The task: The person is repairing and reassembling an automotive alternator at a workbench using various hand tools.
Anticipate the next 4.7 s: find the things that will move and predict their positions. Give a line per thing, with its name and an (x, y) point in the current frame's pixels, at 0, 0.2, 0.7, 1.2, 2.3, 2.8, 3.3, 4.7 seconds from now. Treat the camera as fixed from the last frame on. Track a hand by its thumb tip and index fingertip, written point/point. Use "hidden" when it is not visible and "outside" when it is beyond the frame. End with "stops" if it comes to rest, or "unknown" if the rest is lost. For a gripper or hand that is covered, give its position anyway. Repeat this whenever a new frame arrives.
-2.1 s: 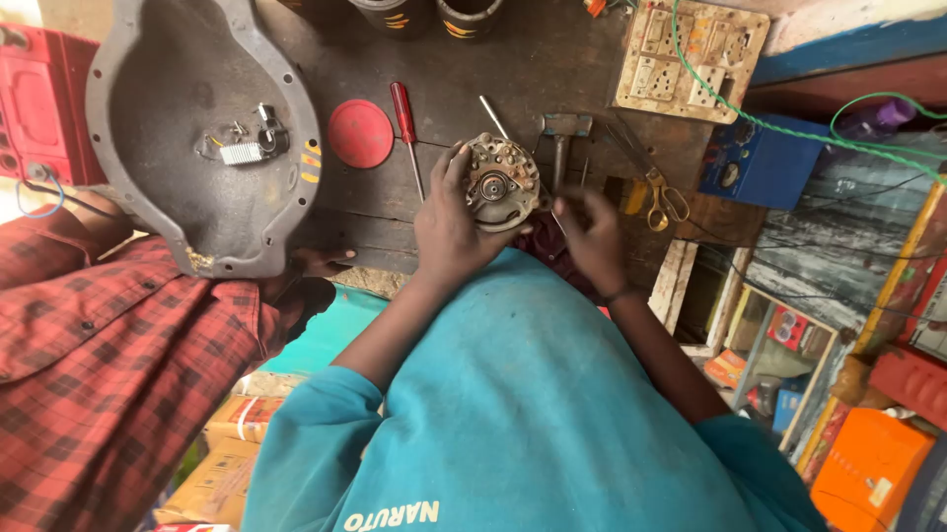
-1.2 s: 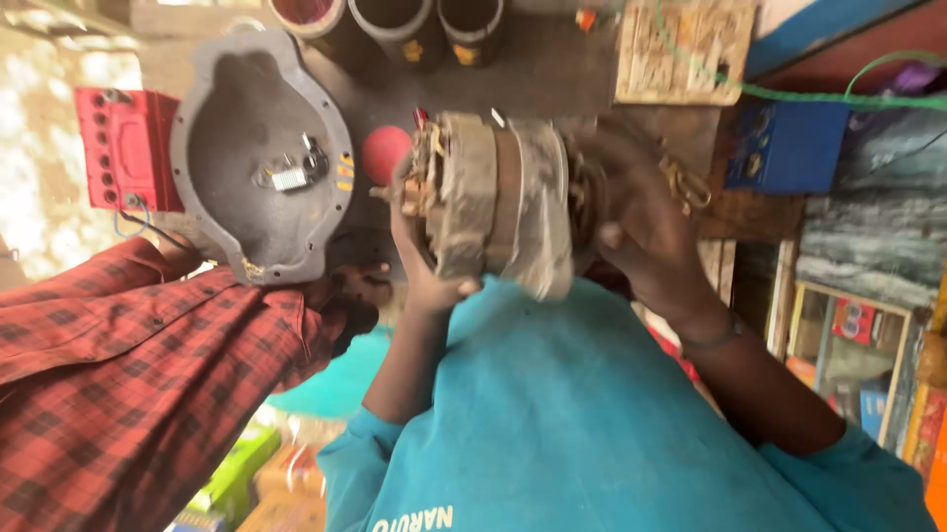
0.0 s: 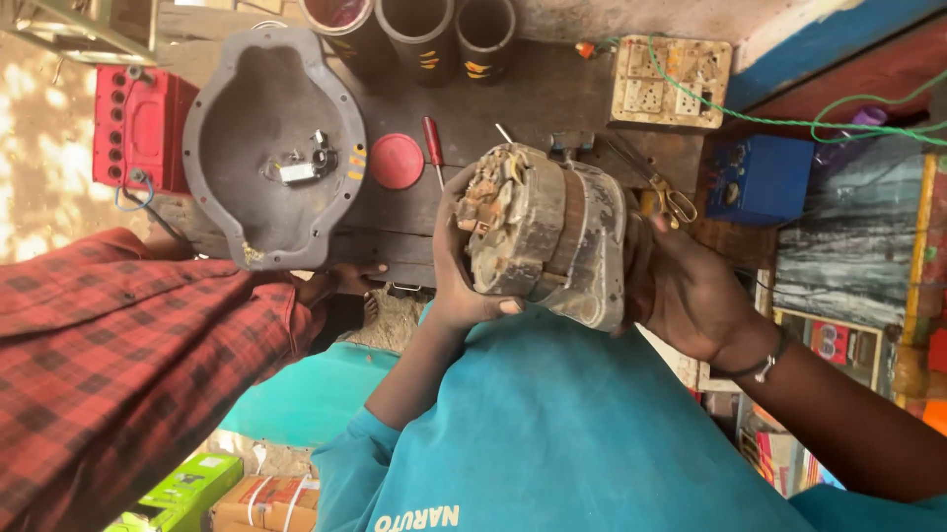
metal automotive alternator: (545, 236) (543, 234) (554, 238) (546, 247) (527, 176) (519, 164) stops
left hand: (517, 309)/(481, 164) (516, 305)/(476, 163) (513, 311)/(485, 169) (539, 301)/(492, 191) (544, 203)/(486, 140) (537, 194)/(482, 131) (497, 164)/(485, 126) (504, 186)/(480, 143)
right hand: (664, 217)/(596, 228) (688, 220)/(601, 227) (631, 300)/(655, 233) (665, 215)/(583, 213) (581, 173)/(546, 179) (548, 167)/(536, 159) (528, 167)/(536, 125) (529, 167)/(554, 104)

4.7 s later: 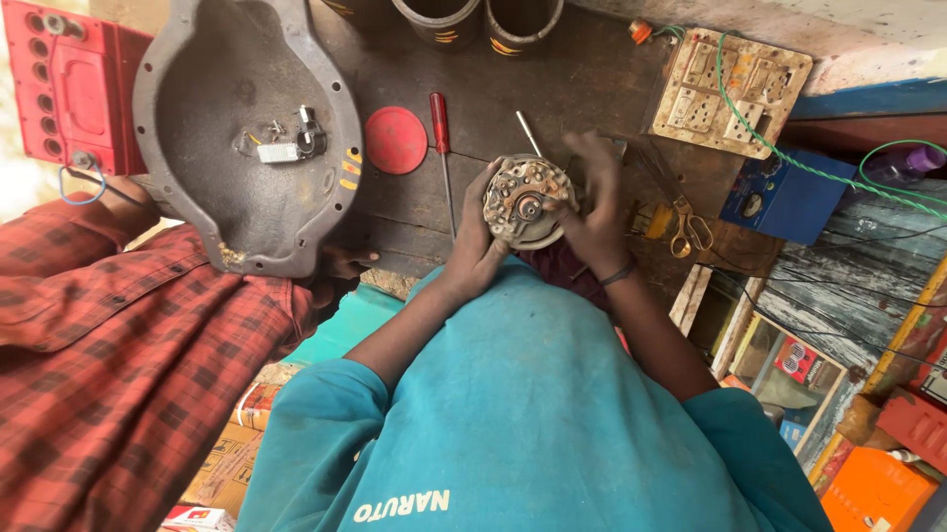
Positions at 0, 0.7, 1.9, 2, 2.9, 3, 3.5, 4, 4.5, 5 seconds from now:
metal automotive alternator: (528, 201) (529, 211) (527, 208) (527, 204) (526, 202) (527, 198) (533, 190) (514, 288) stops
small black brush holder: (311, 134) (311, 134) (311, 134) (311, 134) (298, 125) (303, 122) (327, 153) (521, 339) (593, 389) (593, 357)
left hand: (512, 237)/(491, 164) (534, 259)/(481, 197) (523, 252)/(476, 197) (522, 250)/(477, 207) (317, 139)/(288, 129) (311, 135)/(292, 126) (331, 185)/(307, 142) (486, 350)/(511, 329) (572, 460)/(598, 429) (578, 422)/(575, 359)
right hand: (544, 208)/(589, 135) (562, 226)/(586, 178) (558, 230)/(569, 211) (564, 222)/(570, 209) (568, 216)/(573, 199) (569, 214)/(574, 197) (572, 212)/(583, 194) (571, 388)/(580, 323) (638, 381)/(619, 336) (642, 366)/(629, 314)

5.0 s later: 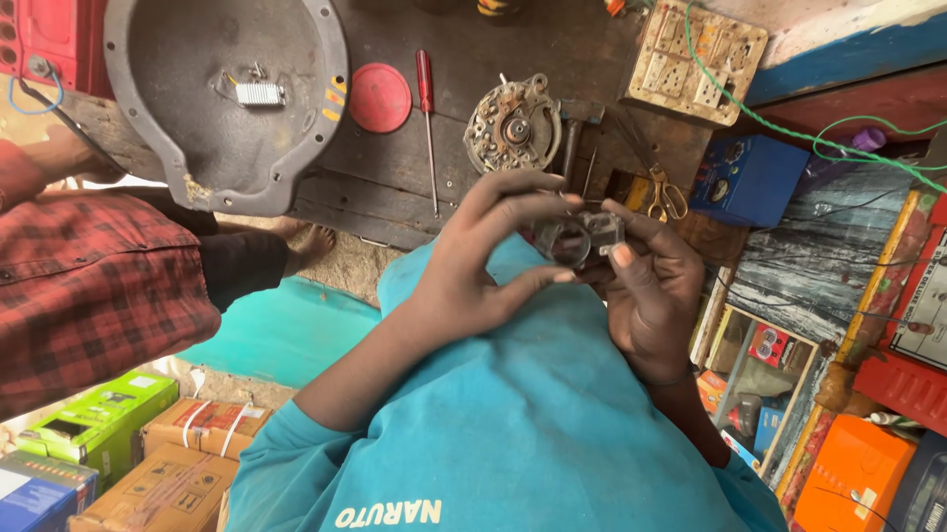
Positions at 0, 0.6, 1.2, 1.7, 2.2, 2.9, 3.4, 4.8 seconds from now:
small black brush holder: (580, 238) (560, 206) (557, 221) (564, 226) (572, 225) (570, 221) (559, 172) (543, 144)
left hand: (570, 279)/(568, 201) (542, 236)/(541, 182) (537, 248)/(541, 202) (545, 246)/(542, 211) (550, 238)/(546, 219) (552, 239)/(546, 220) (553, 219)/(547, 160) (541, 180)/(545, 96)
right hand: (625, 246)/(612, 206) (568, 225)/(590, 174) (556, 231)/(569, 197) (551, 233)/(563, 205) (552, 237)/(563, 203) (552, 233)/(568, 199) (559, 176)/(566, 158) (552, 158)/(561, 159)

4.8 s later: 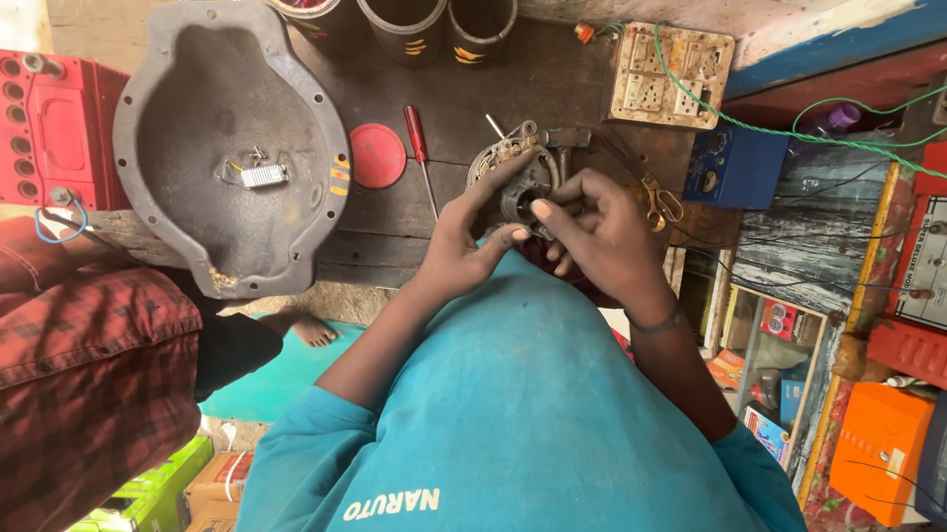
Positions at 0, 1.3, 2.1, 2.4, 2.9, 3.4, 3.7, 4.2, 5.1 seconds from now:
metal automotive alternator: (511, 170) (511, 170) (511, 170) (511, 170) (511, 170) (511, 170) (511, 170) (511, 170) (495, 186)
small black brush holder: (528, 204) (539, 258) (536, 251) (536, 252) (527, 230) (519, 214) (508, 201) (509, 207) (505, 197)
left hand: (532, 234)/(525, 153) (531, 278)/(545, 213) (522, 243)/(541, 213) (517, 232)/(536, 221) (513, 236)/(523, 192) (504, 230)/(498, 186) (493, 216)/(485, 176) (491, 216)/(486, 183) (496, 214)/(489, 192)
right hand: (540, 208)/(550, 205) (535, 320)/(540, 266) (535, 286)/(533, 240) (540, 268)/(531, 224) (546, 257)/(546, 213) (530, 240)/(533, 196) (517, 226)/(521, 184) (518, 231)/(520, 190) (516, 230)/(513, 187)

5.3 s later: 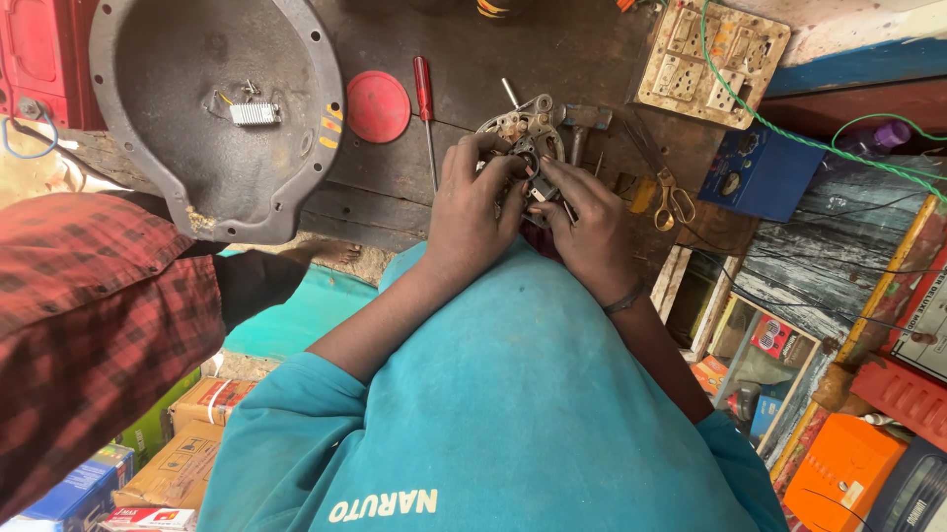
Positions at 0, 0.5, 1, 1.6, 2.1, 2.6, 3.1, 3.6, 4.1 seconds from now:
metal automotive alternator: (521, 154) (518, 151) (514, 148) (506, 148) (502, 141) (499, 139) (512, 150) (520, 146) (516, 142)
small black brush holder: (534, 171) (530, 169) (525, 167) (513, 162) (510, 153) (505, 151) (520, 158) stops
left hand: (521, 187)/(517, 164) (524, 176)/(511, 162) (517, 174)/(511, 162) (510, 173)/(496, 135) (507, 170)/(485, 132) (499, 166)/(486, 139) (511, 174)/(496, 135) (515, 168)/(502, 134) (516, 165)/(509, 130)
right hand: (535, 207)/(541, 161) (532, 200)/(536, 153) (525, 197)/(532, 155) (519, 195)/(527, 151) (517, 186)/(525, 142) (507, 185)/(520, 143) (557, 182)/(551, 155) (541, 204)/(550, 178) (537, 198)/(549, 180)

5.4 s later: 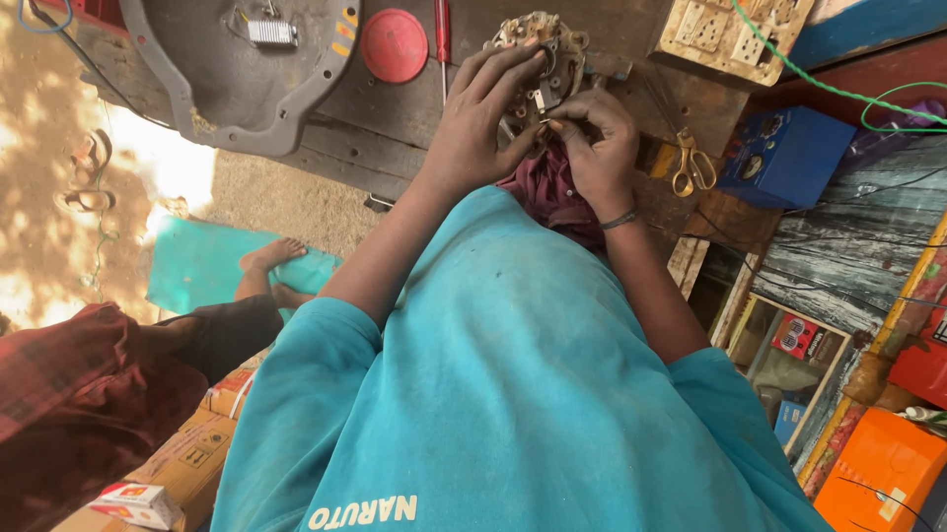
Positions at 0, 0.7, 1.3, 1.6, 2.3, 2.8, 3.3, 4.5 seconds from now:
left hand: (536, 128)/(541, 54) (539, 126)/(536, 56) (542, 125)/(537, 54) (542, 125)/(535, 53) (543, 120)/(535, 54) (540, 116)/(533, 52) (534, 114)/(533, 54) (530, 109)/(524, 52)

